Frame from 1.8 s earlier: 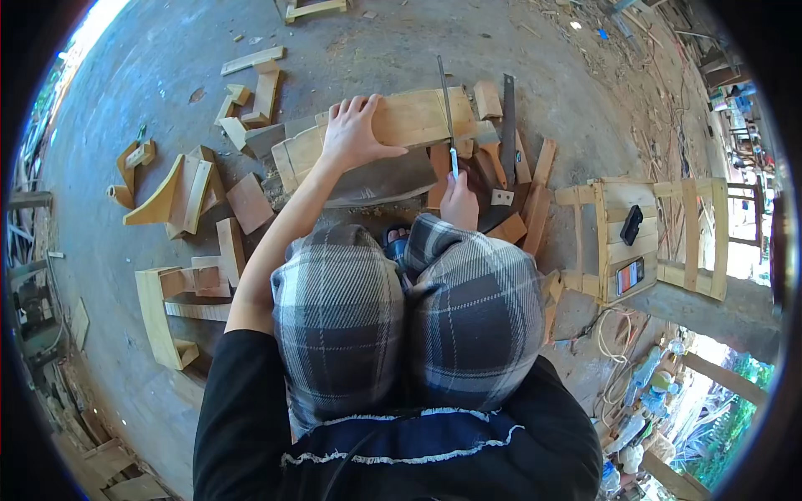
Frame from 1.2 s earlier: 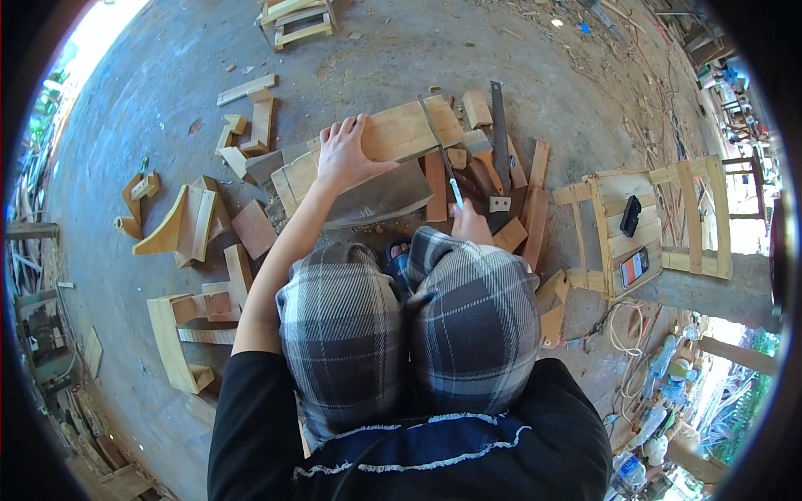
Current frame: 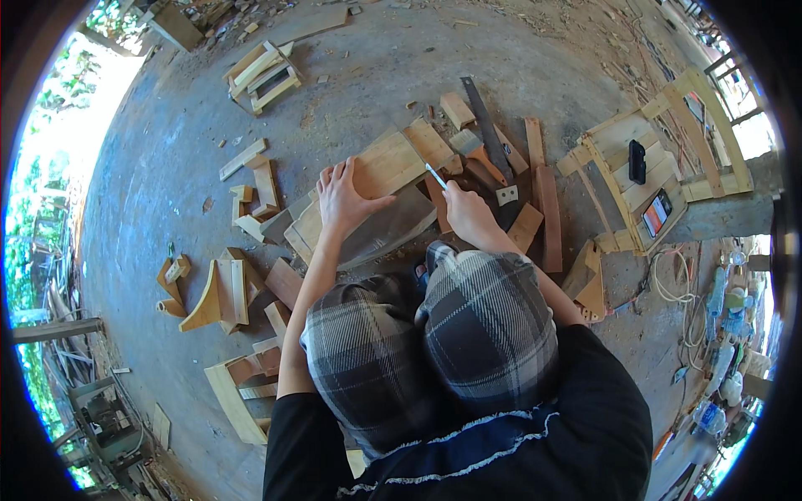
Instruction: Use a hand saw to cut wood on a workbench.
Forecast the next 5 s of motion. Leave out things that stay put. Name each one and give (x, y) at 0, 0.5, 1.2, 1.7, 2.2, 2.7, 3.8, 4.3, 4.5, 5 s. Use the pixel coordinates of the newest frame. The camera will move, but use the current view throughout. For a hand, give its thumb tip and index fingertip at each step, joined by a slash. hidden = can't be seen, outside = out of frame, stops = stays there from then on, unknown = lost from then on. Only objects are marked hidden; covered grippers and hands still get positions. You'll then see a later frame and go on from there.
thin hacksaw blade: (419, 155) (426, 162) (418, 150) (403, 135) (431, 154) (453, 173) (419, 148) (438, 161) (424, 153) (407, 140)
white wrapping strip: (436, 177) (449, 187) (451, 179) (431, 155) (458, 177) (485, 205) (450, 174) (465, 192) (452, 174) (425, 156)
right hand: (445, 196)/(453, 198) (460, 206)/(467, 207) (463, 192)/(469, 190) (443, 171)/(449, 169) (470, 196)/(479, 197) (496, 218)/(498, 228) (461, 193)/(466, 188) (472, 210)/(479, 208) (466, 196)/(470, 191) (439, 174)/(444, 171)

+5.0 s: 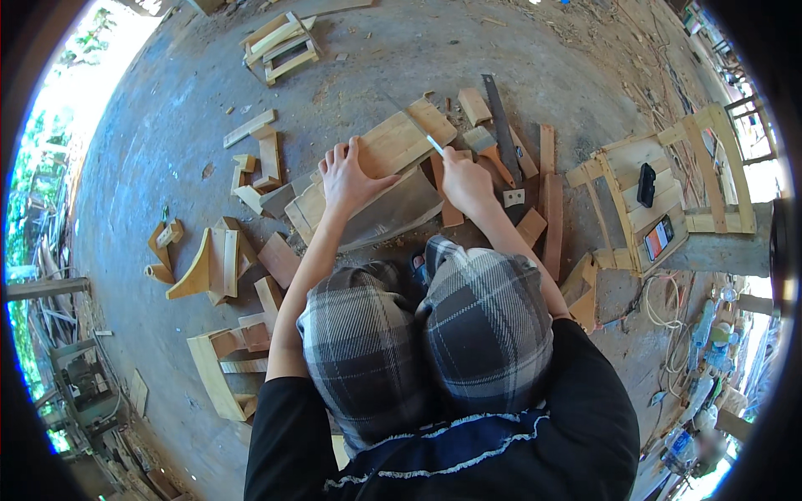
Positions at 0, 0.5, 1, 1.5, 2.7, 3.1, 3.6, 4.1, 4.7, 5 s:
thin hacksaw blade: (420, 128) (444, 152) (431, 139) (427, 123) (437, 142) (430, 131) (455, 161) (442, 140) (451, 146) (453, 156)
white wrapping strip: (436, 147) (466, 176) (450, 158) (437, 133) (457, 161) (449, 150) (480, 186) (463, 159) (476, 166) (476, 182)
right hand: (448, 166)/(454, 164) (476, 198)/(481, 194) (467, 178)/(470, 175) (447, 158)/(452, 152) (471, 179)/(478, 177) (462, 171)/(468, 166) (492, 206)/(501, 205) (478, 179)/(484, 175) (491, 184)/(500, 184) (486, 200)/(493, 200)

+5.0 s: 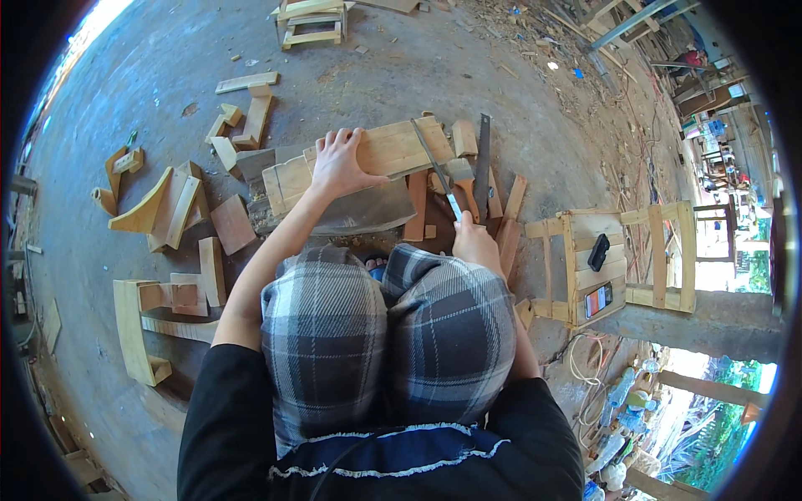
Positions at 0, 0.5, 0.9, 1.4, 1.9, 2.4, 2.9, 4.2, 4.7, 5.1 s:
thin hacksaw blade: (442, 177) (433, 173) (426, 179) (432, 208) (439, 195) (425, 177) (443, 194) (430, 160) (435, 181) (420, 138)
white wrapping strip: (455, 207) (444, 202) (435, 208) (441, 244) (446, 227) (433, 207) (452, 218) (438, 180) (447, 209) (431, 164)
left hand: (381, 181)/(357, 129) (377, 180)/(352, 130) (378, 179)/(352, 129) (376, 182)/(352, 131) (376, 181)/(352, 128) (337, 104)/(311, 78) (369, 139)/(345, 139) (373, 135)/(351, 133) stops
right hand: (459, 226)/(465, 227) (446, 221)/(453, 222) (436, 226)/(441, 228) (440, 263)/(446, 265) (444, 243)/(449, 237) (439, 231)/(446, 217) (457, 239)/(460, 228) (442, 194)/(445, 196) (447, 225)/(450, 226) (434, 181)/(437, 183)

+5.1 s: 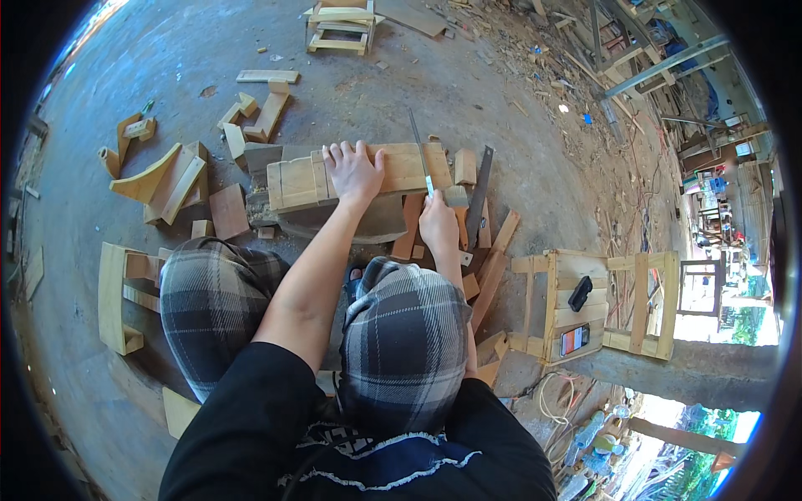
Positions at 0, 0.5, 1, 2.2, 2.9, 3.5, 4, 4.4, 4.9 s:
thin hacksaw blade: (424, 160) (433, 203) (434, 203) (438, 192) (432, 182) (437, 146) (428, 128) (461, 112) (380, 58)
white wrapping strip: (430, 187) (441, 233) (440, 238) (447, 224) (440, 215) (457, 150) (474, 134) (486, 124) (434, 91)
left hand: (381, 153)/(360, 149) (379, 152)/(360, 149) (382, 151)/(362, 148) (374, 147)/(355, 145) (376, 146)/(356, 144) (386, 122)/(363, 123) (398, 135)/(393, 148) (390, 162)/(375, 151) (406, 69)/(423, 69)
right hand: (430, 203)/(433, 207) (438, 246)/(442, 248) (437, 248)/(439, 250) (445, 236)/(447, 242) (442, 232)/(436, 244) (466, 154)/(469, 166) (467, 125)/(465, 124) (498, 136)/(495, 148) (447, 89)/(430, 109)

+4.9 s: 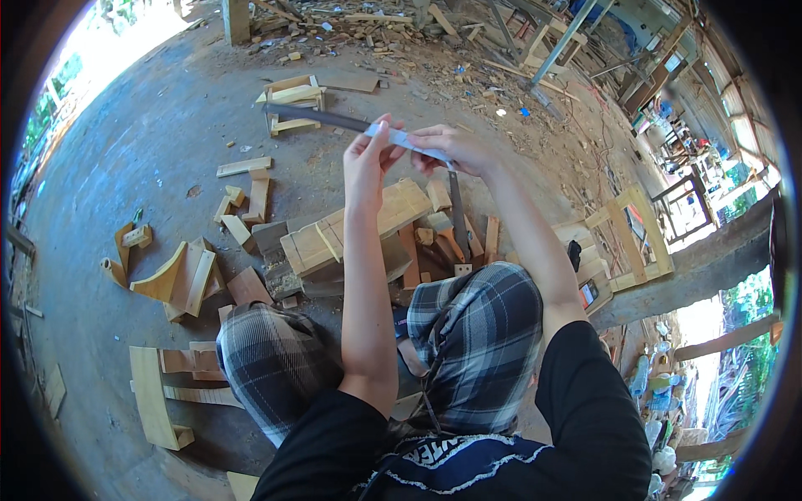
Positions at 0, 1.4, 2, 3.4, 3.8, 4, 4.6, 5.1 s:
thin hacksaw blade: (357, 125) (301, 137) (301, 131) (293, 141) (293, 134) (291, 139) (326, 139) (303, 140)
white wrapping strip: (403, 139) (365, 127) (388, 131) (378, 123) (404, 145) (383, 141) (383, 138) (361, 159)
left hand: (379, 129)/(389, 125) (311, 118)/(321, 112) (322, 116)/(328, 110) (305, 122)/(313, 116) (328, 126)/(332, 111) (320, 129)/(324, 112) (310, 121)/(336, 115) (301, 124)/(314, 114)
right hand: (413, 135)/(405, 153) (423, 157)/(420, 144) (438, 119)/(411, 115) (427, 194)/(412, 176) (453, 100)/(393, 179) (414, 154)/(391, 160) (431, 131)/(410, 117) (421, 210)/(398, 183)

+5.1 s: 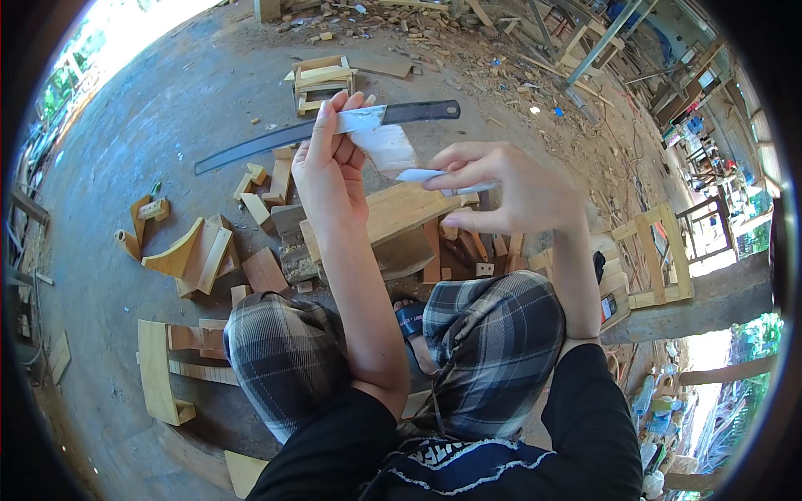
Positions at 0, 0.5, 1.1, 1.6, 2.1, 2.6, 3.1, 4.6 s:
thin hacksaw blade: (328, 125) (359, 125) (379, 129) (336, 127) (368, 126) (400, 135) (369, 134) (380, 125)
white wrapping strip: (391, 150) (398, 139) (443, 121) (444, 132) (442, 142) (486, 83) (414, 177) (495, 113)
left hand: (326, 107)/(342, 98) (353, 106)/(373, 98) (384, 105)/(411, 112) (363, 103)/(386, 100) (362, 104)/(389, 98) (419, 120)/(433, 118) (398, 124)/(400, 127) (416, 116)/(428, 111)
right hand: (453, 212)/(430, 180) (432, 160)/(448, 145) (492, 109)/(479, 85) (499, 151)/(469, 122) (451, 214)/(437, 170) (490, 116)/(502, 76) (509, 111)/(492, 129) (483, 123)/(481, 119)

